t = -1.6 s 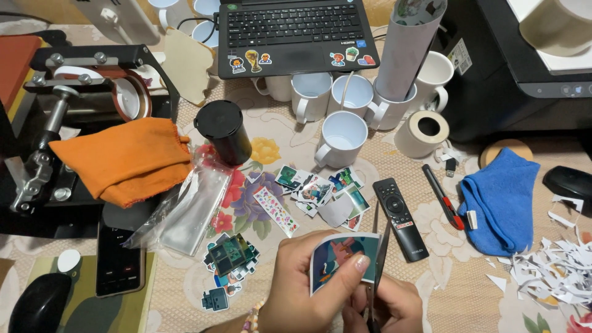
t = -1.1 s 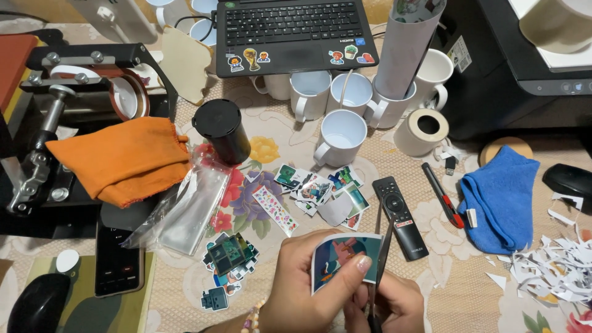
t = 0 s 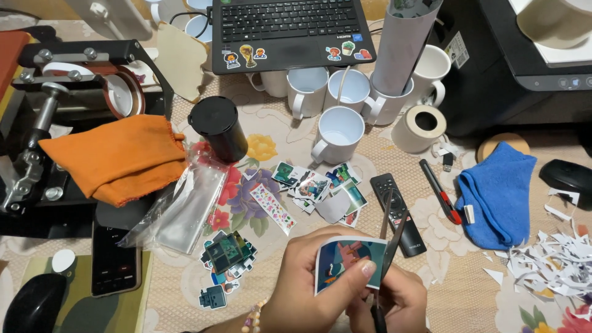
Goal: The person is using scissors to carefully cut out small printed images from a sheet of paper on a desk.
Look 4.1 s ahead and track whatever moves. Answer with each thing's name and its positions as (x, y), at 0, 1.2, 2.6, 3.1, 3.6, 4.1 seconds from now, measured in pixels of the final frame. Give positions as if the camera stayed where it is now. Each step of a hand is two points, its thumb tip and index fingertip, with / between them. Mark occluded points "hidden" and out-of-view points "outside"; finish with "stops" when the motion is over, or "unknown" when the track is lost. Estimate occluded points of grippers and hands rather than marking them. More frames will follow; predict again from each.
black-handled scissors: (382, 268) (389, 265) (373, 290) (378, 286) stops
small teal printed picture: (350, 263) (354, 266) (336, 276) (342, 266) (343, 262) (343, 260)
left hand: (370, 264)/(371, 257) (374, 270)/(379, 249) (354, 294)/(358, 279) (351, 275)/(343, 280) (356, 263)/(353, 272) (358, 263)/(345, 274)
right hand: (353, 280)/(346, 283) (354, 270)/(351, 273) (341, 327)/(376, 331) (344, 327)/(376, 330) (347, 316)/(373, 321) (347, 316)/(371, 322)

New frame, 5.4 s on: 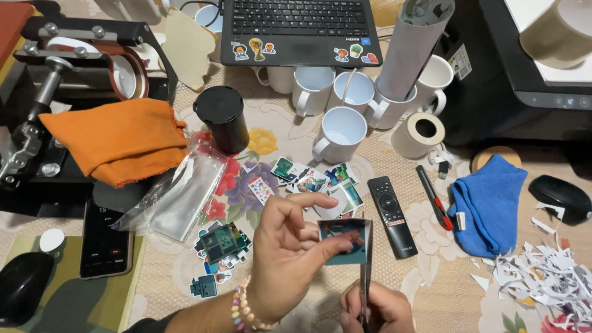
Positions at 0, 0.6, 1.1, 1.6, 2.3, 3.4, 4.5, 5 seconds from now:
black-handled scissors: (365, 277) (364, 275) (355, 258) (355, 256) (355, 254) (359, 248) (365, 247) (368, 246)
small teal printed picture: (344, 241) (348, 236) (332, 219) (331, 219) (331, 219) (338, 228) (342, 235) (344, 240)
left hand: (345, 241)/(301, 229) (350, 248)/(347, 218) (337, 228)/(331, 197) (335, 229)/(331, 198) (334, 227)/(331, 198) (339, 240)/(337, 209) (343, 246)/(342, 217) (346, 255)/(347, 221)
right hand: (338, 309)/(358, 319) (332, 301)/(353, 309) (325, 278)/(344, 282) (326, 275)/(345, 284) (325, 275)/(347, 286) (330, 268)/(348, 283) (336, 268)/(331, 247) (338, 256)/(334, 255)

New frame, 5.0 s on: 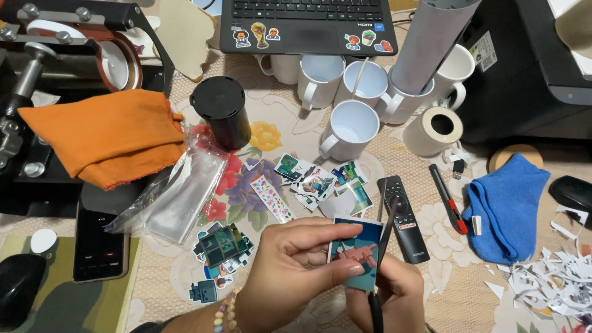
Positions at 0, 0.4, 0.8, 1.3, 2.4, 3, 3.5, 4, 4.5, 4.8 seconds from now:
black-handled scissors: (380, 257) (380, 255) (383, 255) (384, 254) (391, 258) (387, 268) (372, 284) (383, 272) (382, 278) (375, 276)
small teal printed picture: (355, 253) (354, 253) (357, 256) (358, 260) (362, 269) (350, 277) (334, 287) (352, 251) (350, 244) (344, 242)
left hand: (358, 270)/(358, 231) (357, 267)/(357, 230) (361, 271)/(361, 234) (362, 273)/(363, 239) (365, 283)/(368, 247) (351, 293)/(364, 257) (335, 300)/(362, 281) (356, 256)/(360, 238) (370, 257)/(361, 232) (364, 249)/(336, 262)
right hand: (348, 267)/(342, 264) (346, 265)/(342, 258) (352, 277)/(344, 264) (359, 293)/(349, 269) (347, 275)/(351, 258) (353, 293)/(373, 305) (353, 326)/(384, 331) (353, 300)/(372, 311) (349, 301)/(370, 313) (345, 301)/(363, 310)

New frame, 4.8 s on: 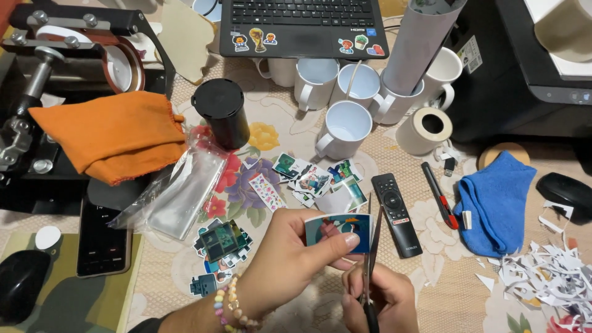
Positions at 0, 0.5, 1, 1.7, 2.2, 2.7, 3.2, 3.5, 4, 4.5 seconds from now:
small teal printed picture: (339, 233) (336, 235) (336, 233) (335, 235) (334, 237) (335, 240) (338, 241) (338, 242) (340, 245) (343, 248)
left hand: (357, 240)/(331, 252) (355, 240)/(330, 254) (354, 238)/(334, 254) (358, 241)/(321, 254) (352, 242)/(322, 253) (359, 245)/(329, 263) (359, 246)/(344, 260) (358, 247)/(326, 259) (361, 251)/(354, 256) (360, 255)/(356, 260)
right hand: (341, 292)/(358, 300) (336, 293)/(355, 301) (335, 291)/(357, 298) (336, 291)/(356, 299) (334, 286)/(354, 297) (333, 289)/(355, 297) (339, 287)/(350, 297) (339, 282)/(333, 277) (343, 280)/(329, 253) (341, 277)/(334, 246)

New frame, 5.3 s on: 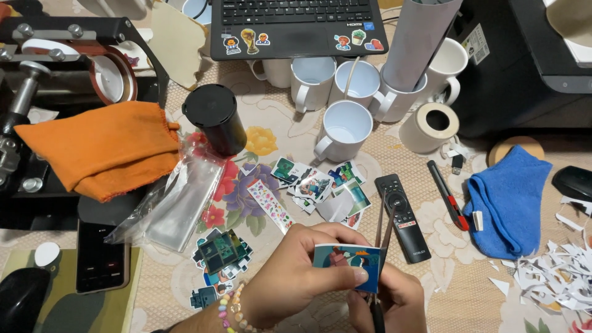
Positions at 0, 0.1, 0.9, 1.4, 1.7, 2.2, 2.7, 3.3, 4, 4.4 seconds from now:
black-handled scissors: (381, 265) (382, 265) (378, 270) (370, 272) (363, 274) stops
small teal printed picture: (348, 266) (349, 268) (341, 245) (337, 237) (334, 236) (335, 243) (334, 244) (333, 242) (337, 250) (337, 247)
left hand: (365, 274)/(361, 272) (364, 278)/(362, 272) (348, 251)/(327, 262) (342, 235)/(338, 240) (342, 231)/(295, 247) (341, 240)/(341, 243) (340, 240)/(331, 252) (341, 240)/(321, 255) (344, 247)/(302, 263) (342, 247)/(336, 226)
right hand: (347, 284)/(338, 256) (346, 282)/(338, 252) (350, 293)/(369, 304) (345, 303)/(362, 310) (337, 305)/(357, 316) (330, 307)/(358, 313) (332, 309)/(358, 316) (332, 306)/(357, 316) (336, 307)/(361, 318) (339, 304)/(355, 312)

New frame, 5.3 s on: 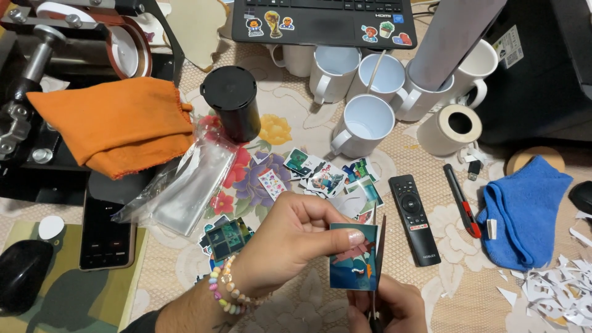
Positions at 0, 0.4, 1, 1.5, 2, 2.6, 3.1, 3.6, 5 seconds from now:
black-handled scissors: (377, 276) (377, 274) (384, 274) (384, 270) (387, 267) (392, 267) (394, 267) (394, 271) (433, 284)
small teal printed picture: (353, 256) (354, 257) (359, 269) (359, 269) (362, 276) (366, 286) (367, 289) (365, 293) (360, 293)
left hand: (363, 240)/(357, 242) (362, 239)/(356, 243) (368, 251)/(362, 253) (368, 251)/(359, 255) (370, 259)/(364, 263) (373, 266)/(362, 270) (376, 271)/(366, 273) (374, 274)/(365, 276) (373, 274)/(361, 276)
right hand: (349, 304)/(353, 287) (350, 301)/(356, 286) (354, 295)/(373, 269) (351, 285)/(371, 267) (356, 286)/(374, 265) (358, 279)/(352, 263) (353, 288)/(350, 266) (356, 291)/(351, 273) (381, 310)/(413, 316)

